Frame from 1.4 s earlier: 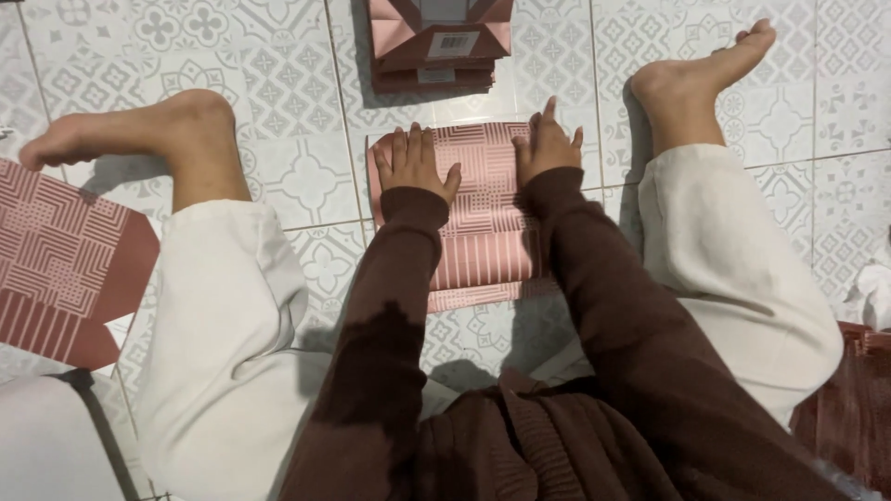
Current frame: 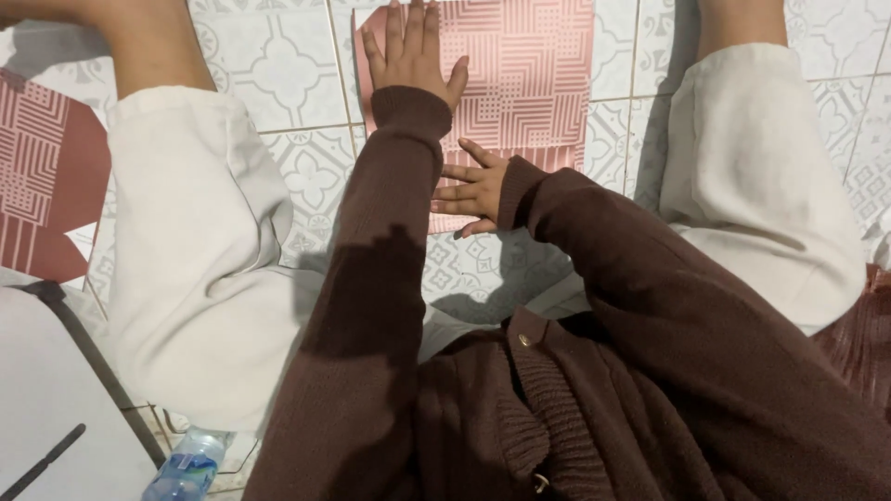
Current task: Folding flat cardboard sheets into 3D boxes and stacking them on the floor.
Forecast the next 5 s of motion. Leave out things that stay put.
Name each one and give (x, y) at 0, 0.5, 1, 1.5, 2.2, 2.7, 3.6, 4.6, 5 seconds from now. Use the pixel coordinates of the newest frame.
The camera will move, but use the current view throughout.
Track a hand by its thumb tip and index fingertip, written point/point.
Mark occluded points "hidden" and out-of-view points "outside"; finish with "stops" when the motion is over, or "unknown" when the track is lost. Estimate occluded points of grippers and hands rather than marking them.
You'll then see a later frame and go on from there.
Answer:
left hand: (467, 58)/(432, 5) (434, 190)/(430, 129) (423, 210)/(421, 134) (427, 209)/(423, 138) (411, 216)/(408, 137) (395, 232)/(404, 139) (432, 220)/(404, 140) (405, 219)/(403, 136) (401, 229)/(402, 139)
right hand: (463, 237)/(427, 207) (458, 236)/(429, 213) (446, 219)/(429, 191) (430, 213)/(434, 140) (439, 214)/(447, 141) (443, 210)/(445, 139) (469, 210)/(476, 140) (549, 188)/(545, 134) (555, 190)/(540, 135)

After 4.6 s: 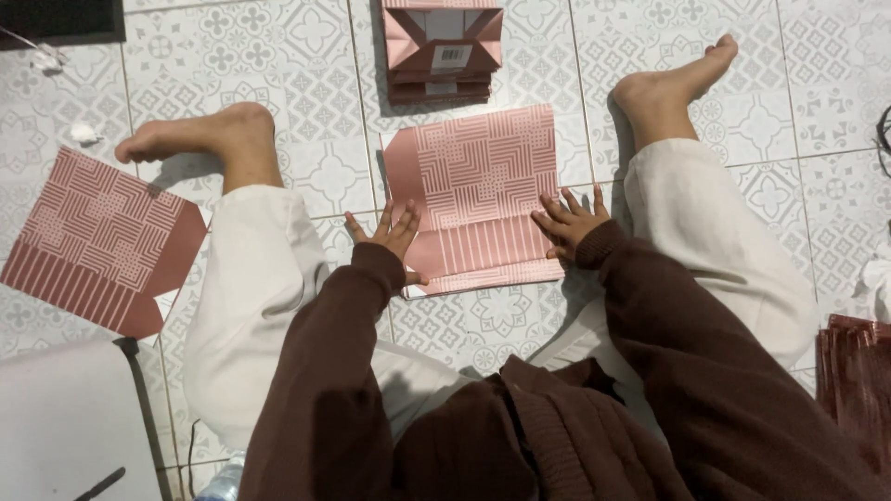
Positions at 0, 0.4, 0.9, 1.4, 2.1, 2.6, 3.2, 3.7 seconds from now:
left hand: (421, 282)/(419, 218) (417, 287)/(418, 218) (446, 276)/(418, 216) (438, 276)/(416, 217) (445, 273)/(418, 220) (441, 275)/(431, 224) (426, 276)/(423, 226) (422, 281)/(421, 227)
right hand: (543, 260)/(535, 217) (549, 262)/(532, 219) (500, 263)/(511, 215) (455, 268)/(481, 213) (442, 261)/(436, 234) (443, 281)/(436, 240) (485, 271)/(479, 216) (542, 267)/(529, 219)

